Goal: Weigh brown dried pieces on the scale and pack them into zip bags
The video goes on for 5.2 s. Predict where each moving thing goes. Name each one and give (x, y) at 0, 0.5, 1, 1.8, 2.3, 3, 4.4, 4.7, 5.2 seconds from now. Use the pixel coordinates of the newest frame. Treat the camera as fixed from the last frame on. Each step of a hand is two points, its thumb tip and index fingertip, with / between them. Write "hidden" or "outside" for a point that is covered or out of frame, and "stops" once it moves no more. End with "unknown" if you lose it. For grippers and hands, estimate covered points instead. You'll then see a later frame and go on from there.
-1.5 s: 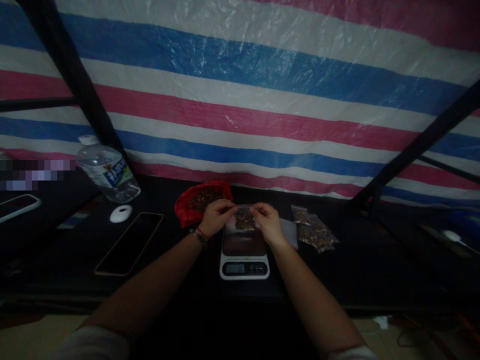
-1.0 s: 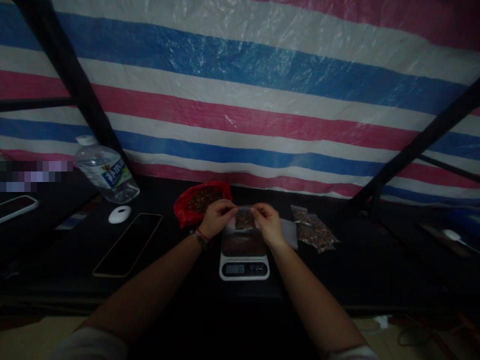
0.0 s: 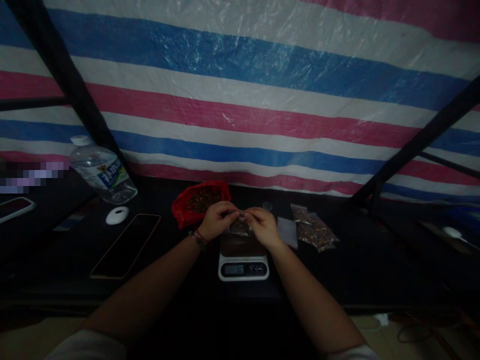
filled clear zip bag: (240, 225) (242, 216) (295, 203) (290, 205) stops
small clear plastic cup: (268, 207) (268, 207) (268, 207) (266, 207) (263, 208) (264, 208) (207, 201) (200, 204) (199, 201)
left hand: (239, 214)/(239, 216) (234, 209)/(235, 209) (209, 200)/(210, 197) (208, 201)/(211, 199) (216, 205)/(213, 200) (217, 203)/(209, 200) (186, 184)/(188, 191) (182, 184)/(186, 191) (186, 186)/(194, 187)
right hand: (244, 215)/(240, 217) (241, 220)/(238, 213) (298, 202)/(306, 196) (264, 210)/(264, 201) (262, 211)/(261, 203) (261, 213)/(263, 201) (207, 210)/(207, 199) (199, 213)/(198, 204) (197, 210)/(199, 203)

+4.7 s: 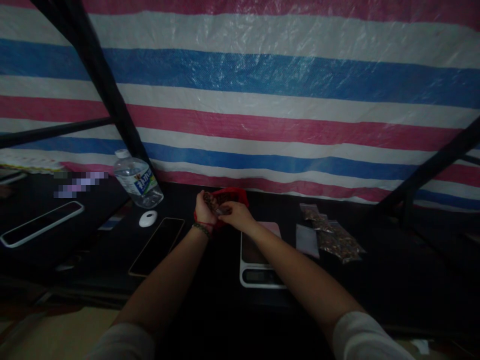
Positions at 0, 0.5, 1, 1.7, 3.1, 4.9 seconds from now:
small clear plastic cup: (222, 210) (222, 207) (221, 208) (219, 205) (224, 202) (262, 229)
left hand: (204, 191)/(208, 197) (207, 192)/(214, 193) (210, 194)/(215, 196) (208, 192)/(214, 193) (206, 189)/(217, 185) (227, 212)/(226, 210)
right hand: (219, 219)/(218, 209) (218, 215)/(219, 209) (217, 214)/(218, 208) (214, 213)/(216, 210) (220, 210)/(219, 203) (275, 216)/(272, 201)

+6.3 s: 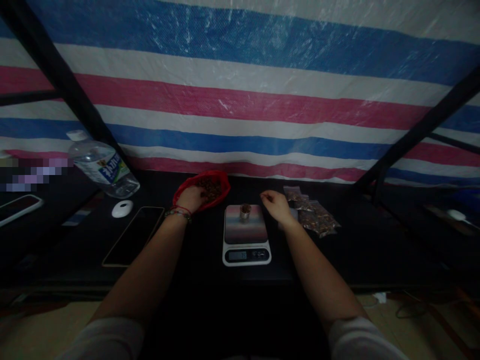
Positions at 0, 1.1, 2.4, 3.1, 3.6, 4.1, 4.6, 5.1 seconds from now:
left hand: (208, 199)/(207, 196) (202, 198)/(204, 195) (247, 215)/(249, 207) (239, 207)/(244, 203) (241, 209)/(245, 204) (242, 208)/(246, 204) (235, 215)/(235, 216) (225, 215)/(224, 216)
right hand: (263, 197)/(259, 197) (261, 197)/(258, 198) (248, 216)/(244, 204) (248, 216)/(244, 206) (248, 217)/(244, 206) (247, 219)/(244, 205) (257, 202)/(251, 195) (263, 195)/(258, 192)

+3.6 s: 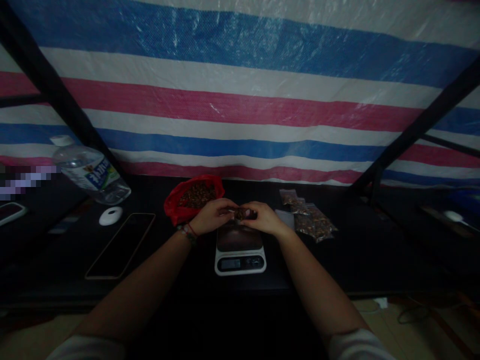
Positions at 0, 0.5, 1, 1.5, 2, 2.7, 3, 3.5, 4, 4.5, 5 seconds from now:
left hand: (234, 215)/(238, 209) (235, 214)/(239, 209) (228, 222)/(228, 222) (218, 222)/(217, 223) (205, 246)/(205, 247) (223, 217)/(224, 218) (209, 199)/(209, 195) (204, 198)/(206, 198) (210, 198)/(213, 198) (237, 238)/(241, 242) (232, 225)/(235, 226)
right hand: (242, 223)/(238, 211) (241, 225)/(238, 210) (251, 207)/(245, 200) (258, 199)/(252, 196) (255, 201)/(253, 195) stops

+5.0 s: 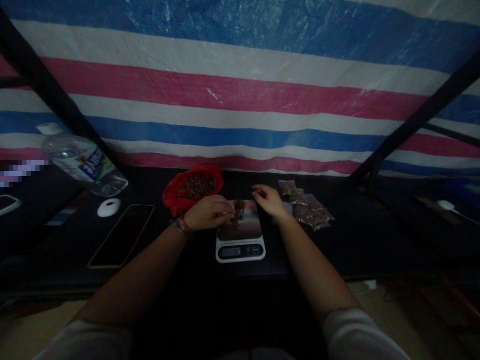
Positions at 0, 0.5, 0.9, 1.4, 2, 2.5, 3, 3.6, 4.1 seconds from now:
clear zip bag: hidden hidden hidden hidden hidden hidden (281, 214) (246, 166) (249, 187)
left hand: (232, 215)/(235, 216) (221, 229)/(222, 222) (230, 221)/(231, 221) (207, 265)/(212, 256) (206, 224)/(208, 225) (219, 195)/(225, 197) (222, 201)/(228, 200) (229, 198)/(231, 195) (239, 205)/(239, 199)
right hand: (254, 194)/(251, 188) (257, 193)/(254, 189) (257, 192)/(254, 189) (257, 192)/(254, 190) (258, 191)/(255, 189) (274, 210)/(273, 205) (286, 230)/(283, 233) (254, 176)/(252, 179) (238, 199)/(240, 202)

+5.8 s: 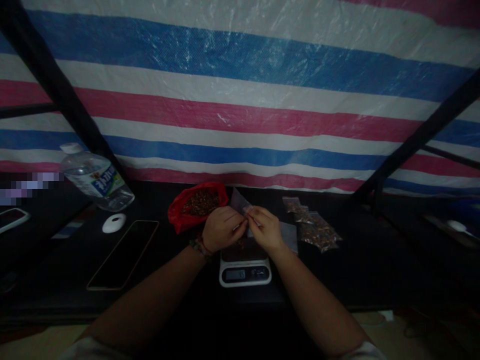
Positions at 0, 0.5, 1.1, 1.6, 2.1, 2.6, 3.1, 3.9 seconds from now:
small clear plastic cup: (244, 225) (244, 225) (244, 225) (245, 225) (247, 224) (249, 223) (249, 212) (244, 214)
clear zip bag: (240, 203) (240, 204) (240, 205) (238, 216) (235, 223) (223, 208) (234, 216) (236, 217)
left hand: (244, 223)/(241, 224) (227, 206)/(228, 209) (211, 196)/(216, 196) (237, 227)/(238, 200) (241, 234)/(245, 212) (229, 215)/(226, 196) (242, 227)/(239, 208) (244, 227)/(241, 212)
right hand: (248, 217)/(241, 212) (251, 212)/(247, 206) (248, 216)/(248, 203) (242, 223)/(239, 211) (239, 228)/(236, 219) (245, 233)/(243, 218) (247, 220)/(245, 203) (245, 221)/(242, 203)

